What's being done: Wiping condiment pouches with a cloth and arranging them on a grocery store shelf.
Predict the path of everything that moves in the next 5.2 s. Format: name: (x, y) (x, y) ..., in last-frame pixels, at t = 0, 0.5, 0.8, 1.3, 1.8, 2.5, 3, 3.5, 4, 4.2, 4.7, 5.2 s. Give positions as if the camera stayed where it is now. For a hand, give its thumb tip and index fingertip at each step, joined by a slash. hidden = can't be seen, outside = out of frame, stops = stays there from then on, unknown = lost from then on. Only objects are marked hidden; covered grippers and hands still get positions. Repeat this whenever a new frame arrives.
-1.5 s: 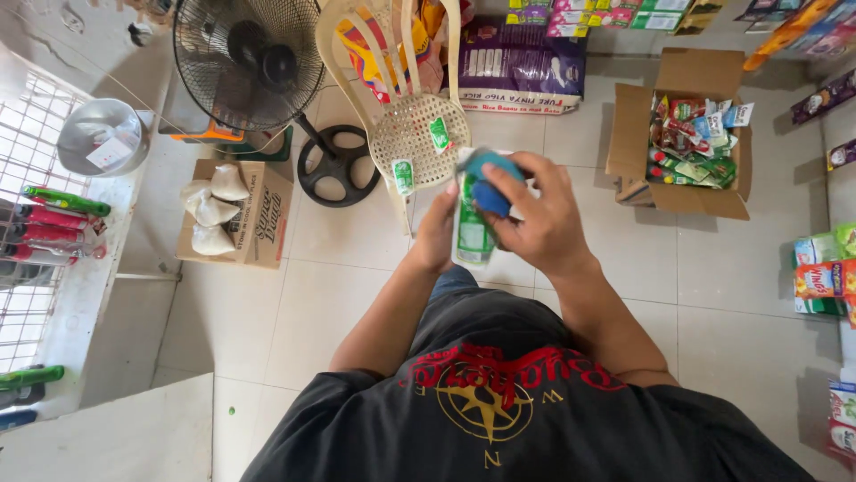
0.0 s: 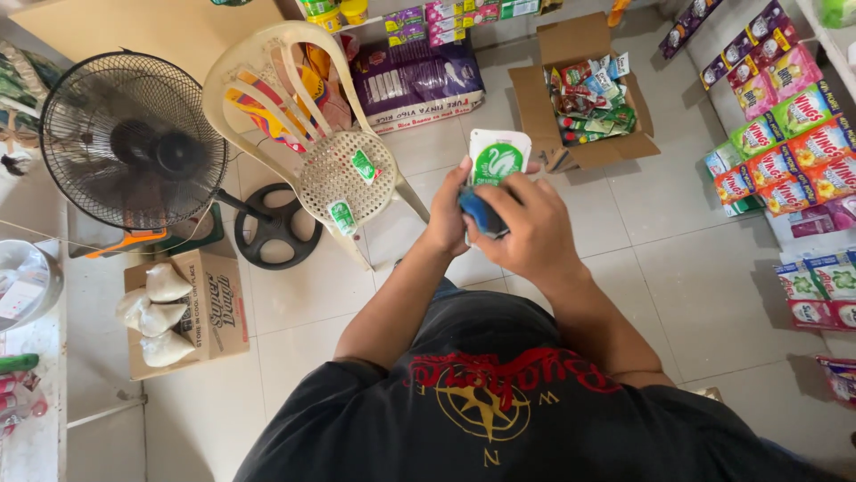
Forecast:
green and white vinegar pouch with red corner: (495, 174) (477, 162) (439, 138) (463, 143) (457, 143) (474, 149) (485, 144) (497, 144) (500, 157) (475, 134) (482, 144) (493, 144)
blue and grey cloth: (480, 210) (471, 207) (523, 168) (507, 181) (484, 203) (492, 179) (484, 174) (478, 173) (493, 152) (465, 183) (466, 181) (471, 178)
left hand: (458, 155)/(501, 160) (457, 151)/(492, 133) (430, 125)/(449, 95) (458, 143)/(451, 109) (437, 148)/(463, 105) (445, 144)/(469, 116) (443, 145)/(479, 120) (446, 142)/(500, 140) (451, 155)/(492, 140) (425, 128)/(480, 106) (433, 145)/(482, 131) (448, 141)/(500, 144)
right hand: (466, 212)/(477, 191) (460, 216)/(471, 196) (529, 167)/(524, 149) (475, 190)/(493, 161) (464, 209)/(461, 185) (483, 193)/(477, 161) (475, 191)/(473, 161) (468, 188)/(467, 158) (475, 173)/(477, 145) (463, 200)/(455, 177) (467, 198)/(456, 172) (470, 196)/(465, 166)

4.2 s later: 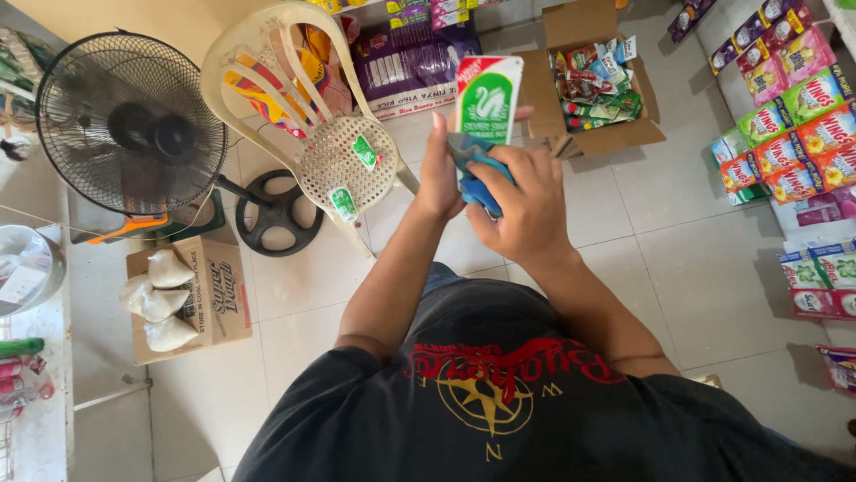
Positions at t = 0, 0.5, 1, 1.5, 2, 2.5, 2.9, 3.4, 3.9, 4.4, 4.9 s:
green and white vinegar pouch with red corner: (487, 120) (493, 131) (505, 132) (496, 130) (493, 133) (506, 143) (486, 142) (484, 146) (497, 149) (491, 144) (484, 136)
blue and grey cloth: (477, 171) (478, 169) (483, 166) (477, 168) (478, 175) (481, 180) (501, 164) (485, 181) (495, 178) (500, 176) (502, 169)
left hand: (436, 113)/(492, 91) (442, 131)/(493, 117) (459, 128)/(511, 131) (446, 128)/(494, 117) (446, 132)/(492, 120) (462, 139)/(502, 139) (452, 129)/(498, 117) (452, 133)/(503, 122) (463, 144)/(512, 140) (460, 135)/(512, 117) (451, 119)/(505, 104)
right hand: (474, 189)/(468, 165) (479, 188)/(468, 160) (482, 186)/(477, 154) (475, 187)/(471, 160) (474, 192)/(472, 169) (477, 193)/(476, 167) (482, 188)/(495, 148) (469, 207)/(478, 168) (485, 197)/(493, 163) (493, 192)/(500, 164) (494, 190)/(501, 161)

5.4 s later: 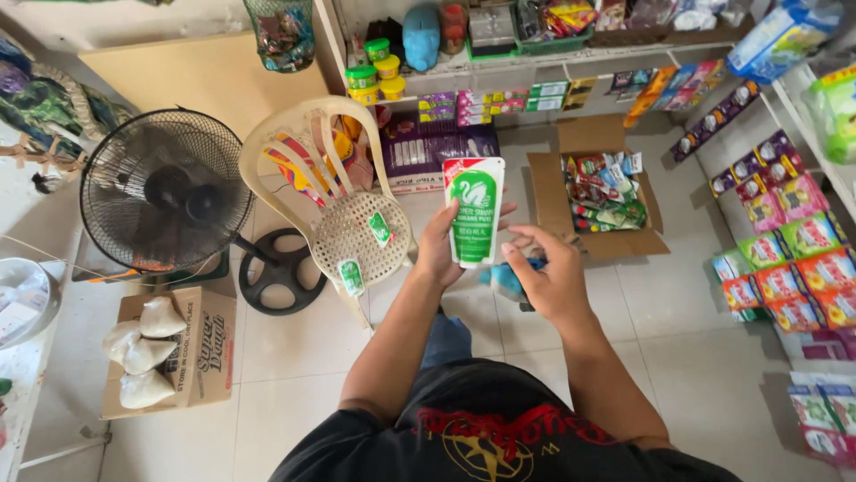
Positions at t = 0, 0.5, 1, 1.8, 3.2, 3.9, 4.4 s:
green and white vinegar pouch with red corner: (473, 212) (479, 99) outside outside outside outside hidden
blue and grey cloth: (511, 276) (494, 134) (510, 14) outside outside (432, 44) (391, 143)
left hand: (455, 197)/(486, 184) (456, 99)/(469, 93) outside outside outside (403, 87)/(387, 68) (379, 157)/(361, 135)
right hand: (501, 250)/(505, 236) (479, 111)/(483, 103) outside outside outside (423, 43)/(399, 11) (389, 150)/(374, 119)

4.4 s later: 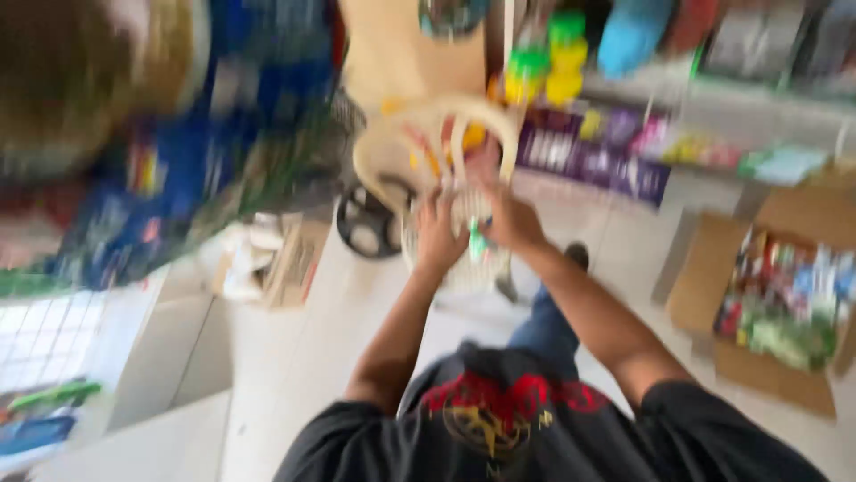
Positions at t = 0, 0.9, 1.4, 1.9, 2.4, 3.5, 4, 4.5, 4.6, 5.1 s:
blue and grey cloth: (484, 230) (483, 291) (488, 304) (493, 318) (615, 432) outside outside outside outside outside
green and white vinegar pouch: (476, 242) (476, 242) (476, 242) (469, 304) (557, 384) outside outside outside outside outside
left hand: (463, 240)/(453, 210) (449, 300)/(441, 274) (446, 304)/(437, 281) (465, 321)/(468, 288) (562, 413)/(573, 391) outside outside outside outside outside
right hand: (478, 238)/(479, 193) (475, 280)/(473, 253) (481, 288)/(482, 278) (481, 307)/(484, 308) (633, 398)/(627, 401) outside outside outside outside outside

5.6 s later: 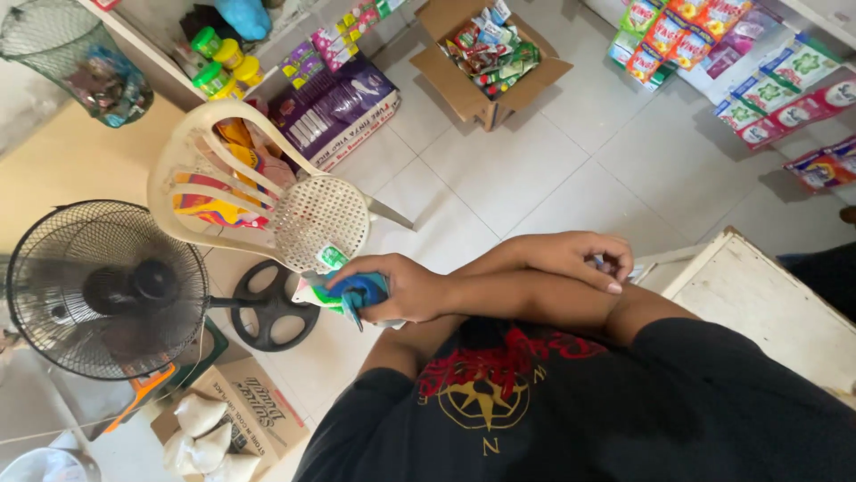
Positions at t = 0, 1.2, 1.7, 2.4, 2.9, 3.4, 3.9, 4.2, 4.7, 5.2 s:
blue and grey cloth: (356, 291) (466, 159) (475, 135) (471, 161) (470, 167) (473, 168) (491, 137) (472, 164) (496, 150) (533, 136)
green and white vinegar pouch: (325, 293) (440, 136) (480, 160) (486, 139) (475, 135) (472, 134) (478, 141) (481, 127) (485, 144) (503, 158)
left hand: (616, 293)/(620, 281) (419, 135)/(453, 134) (448, 148)/(477, 138) (439, 154)/(466, 129) (433, 152)/(461, 127) (428, 148)/(455, 121) (431, 145)/(460, 120) (429, 138)/(465, 112) (437, 141)/(469, 114) (458, 143)/(505, 128)
right hand: (359, 317)/(331, 283) (467, 172)/(459, 135) (477, 146)/(462, 106) (476, 169)/(460, 139) (459, 190)/(451, 165) (475, 188)/(459, 160) (485, 160)/(475, 129) (476, 179)/(461, 151) (487, 167)/(484, 141) (508, 143)/(518, 124)

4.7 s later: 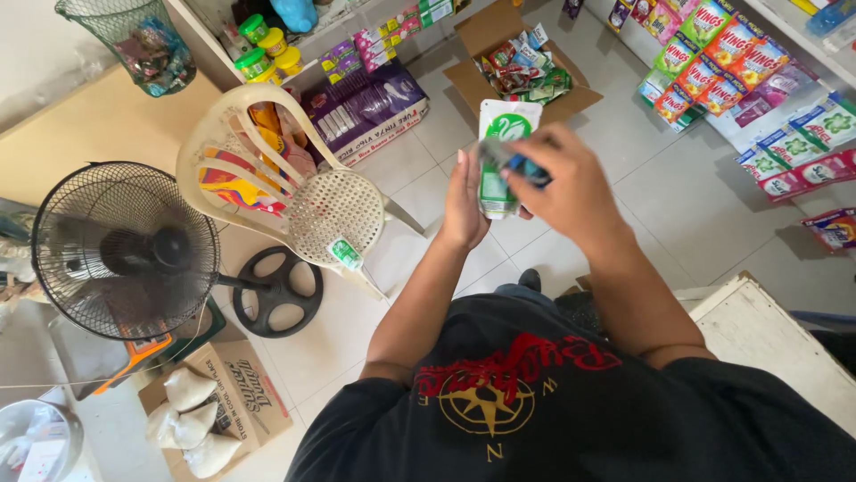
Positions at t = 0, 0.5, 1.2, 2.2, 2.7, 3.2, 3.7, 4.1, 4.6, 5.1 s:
blue and grey cloth: (516, 162) (553, 151) (530, 166) (506, 192) (519, 174) (557, 140) (539, 168) (537, 162) (546, 139) (538, 146)
green and white vinegar pouch: (504, 158) (520, 173) (520, 174) (524, 167) (517, 170) (503, 166) (497, 165) stops
left hand: (459, 151)/(490, 129) (479, 154)/(524, 145) (479, 157)/(524, 151) (477, 163)/(509, 157) (476, 160)/(512, 158) (499, 161)/(502, 148) (489, 161)/(491, 152) (480, 156)/(487, 152) (486, 155)/(492, 146) (479, 153)/(487, 142)
right hand: (506, 178)/(506, 152) (528, 157)/(539, 139) (514, 172)/(522, 158) (500, 189)/(506, 171) (506, 176)/(514, 159) (542, 140)/(560, 132) (516, 164)/(528, 160) (513, 162)/(527, 158) (516, 146)/(531, 132) (500, 156)/(524, 131)

